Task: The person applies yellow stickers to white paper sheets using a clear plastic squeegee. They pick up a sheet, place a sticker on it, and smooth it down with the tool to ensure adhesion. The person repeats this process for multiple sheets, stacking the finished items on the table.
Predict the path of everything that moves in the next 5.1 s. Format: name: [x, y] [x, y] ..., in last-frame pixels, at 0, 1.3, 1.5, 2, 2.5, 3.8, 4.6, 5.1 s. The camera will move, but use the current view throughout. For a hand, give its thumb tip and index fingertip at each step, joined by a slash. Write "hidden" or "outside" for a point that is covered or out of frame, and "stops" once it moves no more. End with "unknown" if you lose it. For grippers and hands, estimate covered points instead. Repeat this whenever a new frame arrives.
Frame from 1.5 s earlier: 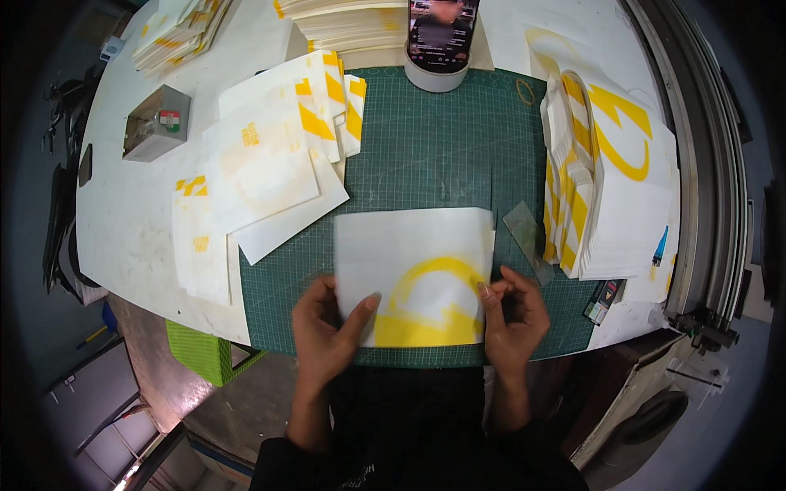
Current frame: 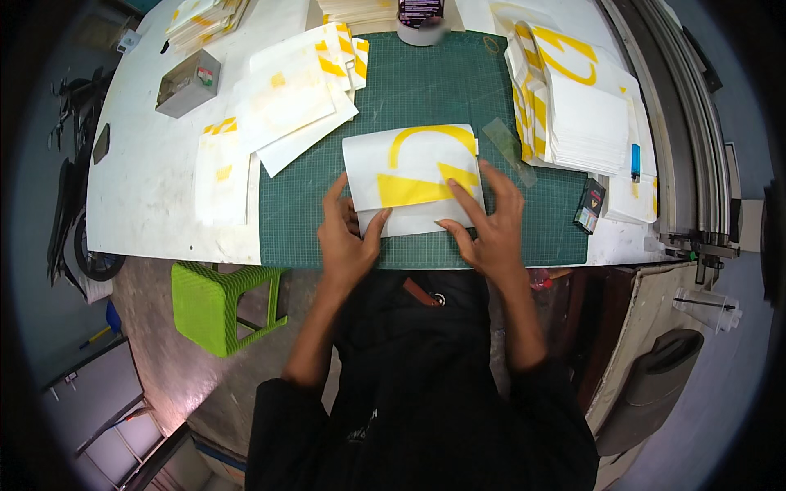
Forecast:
white paper bag with yellow print: [413, 179] [417, 194] [417, 194] [418, 195] [418, 194] [424, 202] stops
left hand: [384, 215]/[345, 174] [411, 263]/[398, 221] [412, 263]/[398, 221] [410, 263]/[397, 222] [440, 261]/[431, 217] [454, 275]/[436, 221] [455, 275]/[437, 224] [413, 245]/[416, 213]
right hand: [451, 216]/[459, 179] [441, 255]/[442, 218] [442, 254]/[441, 218] [441, 255]/[443, 220] [444, 251]/[442, 220] [427, 168]/[427, 157] [388, 177]/[387, 163] [389, 169]/[395, 163]

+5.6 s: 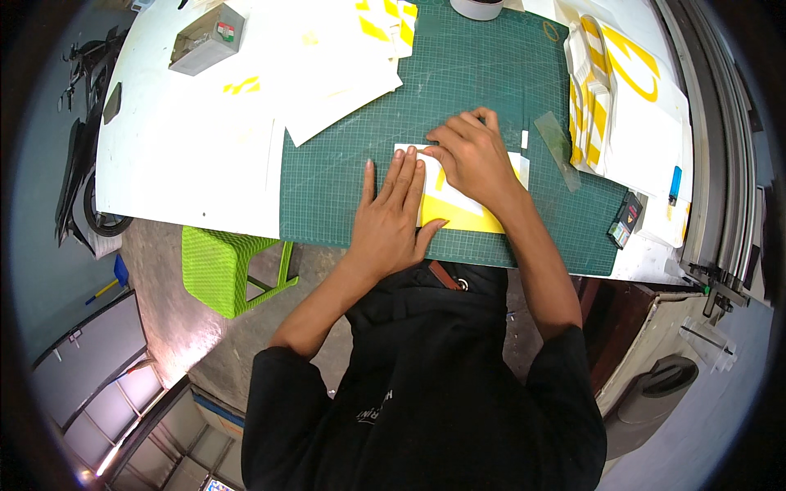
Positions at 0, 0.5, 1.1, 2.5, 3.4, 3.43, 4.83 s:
white paper bag with yellow print: [459, 190] [458, 193] [458, 190] [462, 187] [470, 171] [470, 171] [458, 223]
clear plastic squeegee: [558, 151] [558, 151] [558, 151] [558, 151] [470, 221] [496, 216] [525, 125]
left hand: [440, 219]/[420, 161] [433, 219]/[417, 168] [404, 223]/[407, 155] [404, 220]/[404, 153] [424, 222]/[403, 161] [424, 222]/[403, 161] [425, 272]/[444, 256]
right hand: [430, 150]/[434, 142] [431, 152]/[435, 142] [428, 152]/[434, 141] [541, 199]/[563, 174] [472, 233]/[477, 227] [492, 223]/[497, 217] [500, 228]/[509, 194]

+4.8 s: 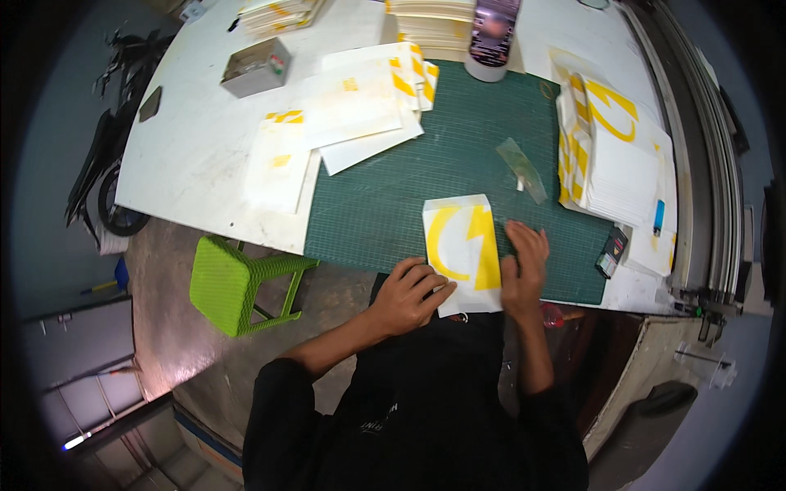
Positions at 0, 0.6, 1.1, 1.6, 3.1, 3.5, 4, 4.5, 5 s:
white paper bag with yellow print: [463, 254] [407, 227] [417, 214] [432, 209] [430, 291] [400, 309] [376, 211] [271, 178] [271, 178]
white paper bag with yellow print: [354, 102] [354, 102] [354, 102] [354, 102] [354, 102] [354, 102] [354, 102] [357, 99] [411, 173]
clear plastic squeegee: [522, 169] [522, 169] [519, 165] [480, 178] [524, 216] [529, 221] stops
left hand: [431, 297]/[449, 282] [371, 249]/[363, 223] [383, 230]/[373, 222] [428, 206]/[434, 173] [376, 288]/[396, 265] [386, 279]/[381, 264] [344, 242]/[330, 227] [267, 207]/[239, 210] [351, 196]/[361, 185]
right hand: [499, 258]/[507, 230] [453, 252]/[469, 212] [516, 190]/[529, 168] [497, 198]/[490, 181] [538, 227]/[549, 213] [446, 284]/[436, 258] [425, 227]/[432, 210] [384, 147]/[379, 128] [453, 216]/[447, 189]

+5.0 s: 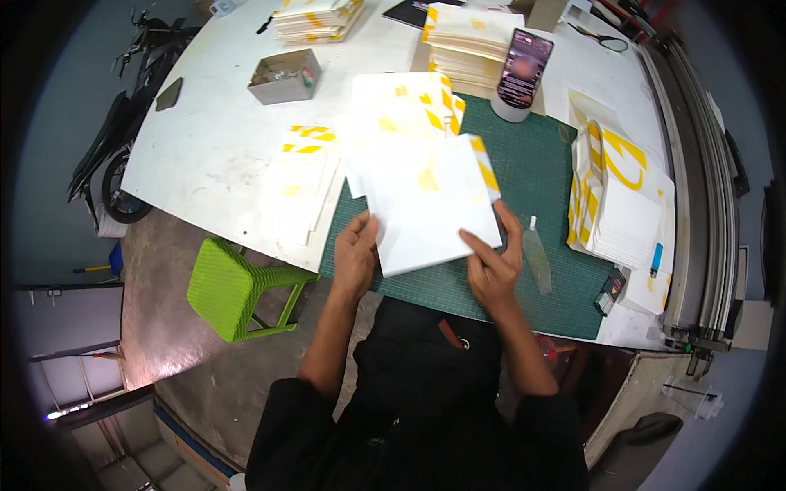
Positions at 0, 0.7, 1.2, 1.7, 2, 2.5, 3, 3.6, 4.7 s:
white paper bag with yellow print: [434, 204] [477, 249] [484, 275] [491, 256] [488, 258] [481, 245] [474, 234] stops
left hand: [373, 219]/[383, 208] [429, 233]/[435, 228] [442, 239]/[449, 225] [438, 253]/[425, 224] [450, 257]/[446, 267] [446, 259]/[419, 204] [445, 242]/[420, 196] [440, 229]/[414, 196] unknown
right hand: [469, 249]/[468, 223] [523, 267]/[528, 260] [519, 292]/[509, 268] [527, 267]/[517, 251] [535, 283]/[542, 244] [506, 272]/[550, 242] [509, 259]/[546, 233] [502, 257]/[531, 233] [474, 299]/[485, 278]

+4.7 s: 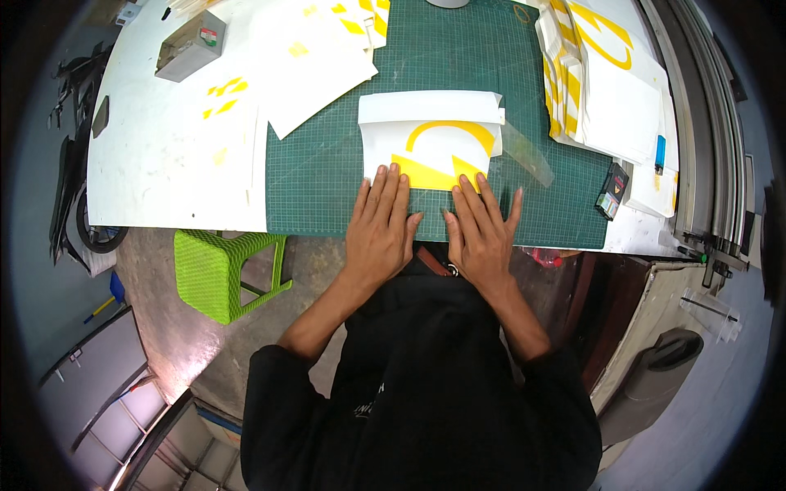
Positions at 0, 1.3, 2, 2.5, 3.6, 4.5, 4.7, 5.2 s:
right hand: [449, 218]/[456, 192] [451, 220]/[455, 197] [446, 219]/[459, 191] [430, 227]/[436, 190] [454, 223]/[471, 179] [403, 114]/[419, 75] [406, 114]/[420, 75] [472, 147]/[500, 115]

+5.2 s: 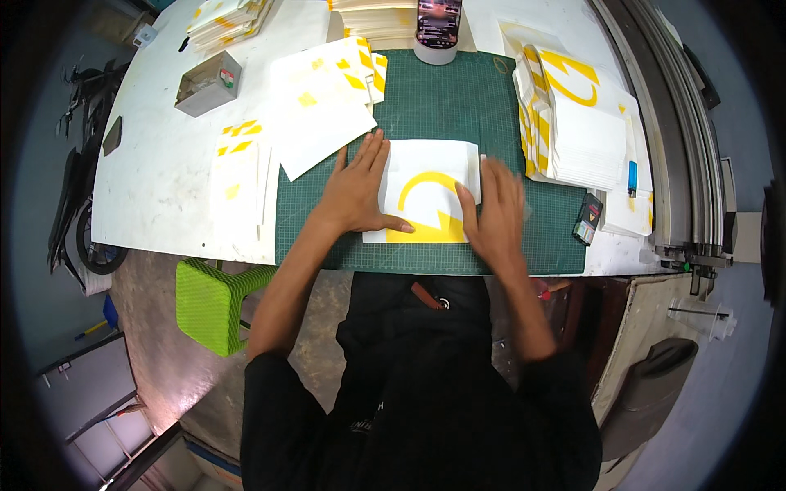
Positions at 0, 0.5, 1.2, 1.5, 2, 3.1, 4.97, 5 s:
left hand: [408, 227]/[380, 142] [382, 211]/[355, 187] [398, 227]/[352, 162] [399, 226]/[390, 184] [407, 233]/[425, 212] [407, 244]/[423, 222] [417, 258]/[409, 218] [418, 259]/[409, 218]
right hand: [461, 190]/[485, 161] [452, 213]/[473, 198] [461, 234]/[492, 190] [459, 226]/[467, 197] [460, 225]/[454, 211] [452, 243]/[448, 224] [443, 251]/[449, 223] [442, 252]/[450, 224]

